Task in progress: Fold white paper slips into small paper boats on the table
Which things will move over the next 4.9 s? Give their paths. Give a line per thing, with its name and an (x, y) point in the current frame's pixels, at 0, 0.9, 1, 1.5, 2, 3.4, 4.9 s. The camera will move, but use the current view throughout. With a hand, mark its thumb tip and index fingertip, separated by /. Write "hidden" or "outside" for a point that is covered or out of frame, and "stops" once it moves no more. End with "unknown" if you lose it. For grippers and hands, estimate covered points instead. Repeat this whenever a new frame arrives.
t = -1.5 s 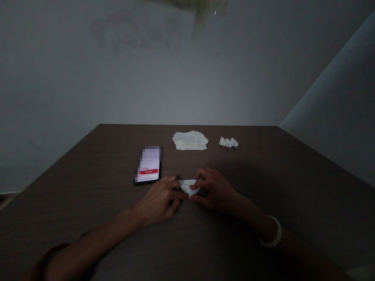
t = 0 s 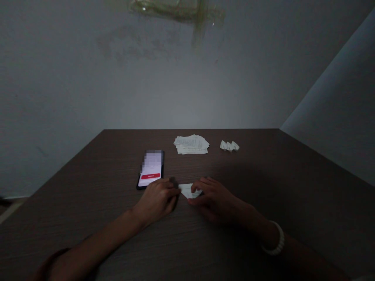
left hand: (175, 196)/(181, 196) (187, 192)/(181, 195) (187, 192)/(186, 189) (187, 192)/(192, 184) (187, 193)/(193, 185) (187, 193)/(193, 184) (184, 191)/(189, 197)
right hand: (200, 206)/(190, 207) (195, 197)/(193, 184) (195, 197)/(193, 185) (195, 197)/(194, 185) (194, 197)/(192, 185) (199, 186)/(199, 188) (199, 190)/(198, 195)

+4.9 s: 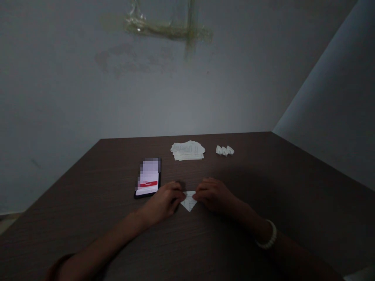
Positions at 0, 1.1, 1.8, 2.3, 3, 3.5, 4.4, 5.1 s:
left hand: (182, 198)/(187, 204) (185, 202)/(190, 203) (182, 205)/(188, 206) (177, 206)/(180, 207) (176, 207)/(178, 207) (176, 207)/(175, 211) (179, 202)/(176, 207) (179, 204)/(183, 204)
right hand: (197, 196)/(196, 201) (201, 193)/(199, 198) (195, 200)/(196, 200) (195, 200)/(191, 200) (195, 200)/(190, 200) (198, 203)/(182, 199) (195, 198)/(200, 197) (199, 200)/(189, 200)

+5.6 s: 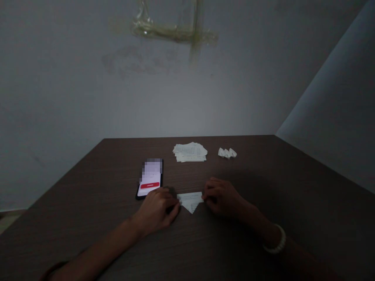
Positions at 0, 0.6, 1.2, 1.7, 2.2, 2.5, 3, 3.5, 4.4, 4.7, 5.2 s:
left hand: (178, 205)/(175, 212) (181, 202)/(176, 206) (183, 205)/(186, 197) (183, 205)/(188, 198) (183, 204)/(186, 199) (181, 198)/(186, 199) (183, 204)/(186, 209) (183, 205)/(182, 210) (187, 201)/(186, 204) stops
right hand: (209, 200)/(204, 202) (198, 202)/(199, 198) (198, 202)/(199, 199) (198, 202)/(195, 192) (197, 201)/(197, 198) (199, 195)/(196, 197) (199, 200)/(194, 202) (199, 202)/(200, 203) (196, 200)/(198, 200) stops

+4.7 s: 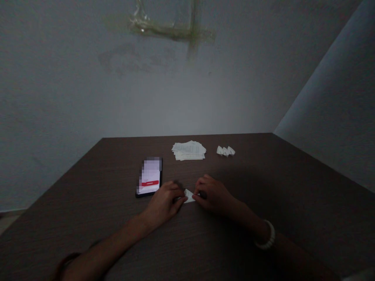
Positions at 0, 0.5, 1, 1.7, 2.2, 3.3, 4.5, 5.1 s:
left hand: (185, 198)/(185, 202) (186, 198)/(185, 200) (185, 198)/(185, 201) (185, 198)/(185, 200) (184, 198)/(185, 200) (172, 201)/(178, 203) (169, 200)/(175, 204) (171, 201)/(173, 205)
right hand: (195, 197)/(196, 197) (195, 197)/(197, 197) (194, 200)/(192, 204) (207, 199)/(206, 205) (204, 208)/(193, 207) (199, 207)/(193, 207) (200, 208)/(190, 205) (196, 196)/(197, 192)

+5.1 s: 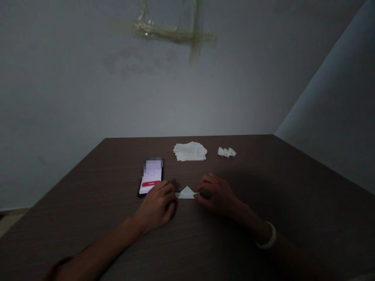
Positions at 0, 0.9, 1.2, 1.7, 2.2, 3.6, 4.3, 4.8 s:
left hand: (173, 202)/(175, 205) (179, 198)/(184, 194) (179, 198)/(182, 195) (180, 201)/(184, 199) (181, 206)/(186, 206) (180, 200)/(181, 206) (175, 198)/(183, 199) (176, 204)/(184, 203)
right hand: (198, 196)/(198, 192) (195, 198)/(194, 192) (195, 197)/(194, 193) (198, 196)/(194, 198) (199, 199)/(194, 199) (198, 205)/(187, 208) (198, 206)/(186, 205) (199, 204)/(187, 204)

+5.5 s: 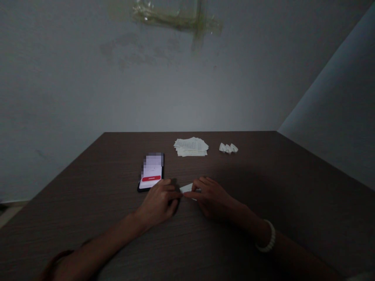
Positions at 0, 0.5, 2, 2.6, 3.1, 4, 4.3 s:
folded white paper slip: (187, 189) (188, 190) (191, 191) (189, 189) (189, 189) (194, 192) (195, 192)
left hand: (176, 198)/(184, 199) (176, 198)/(183, 200) (177, 195)/(185, 191) (187, 205)/(188, 195) (192, 199)/(192, 198) (194, 197)/(195, 200) (192, 195)/(195, 200)
right hand: (198, 199)/(186, 197) (199, 200)/(189, 200) (202, 186)/(196, 181) (197, 188)/(192, 184) (197, 191)/(191, 186) (201, 193)/(196, 191) (204, 191)/(200, 193)

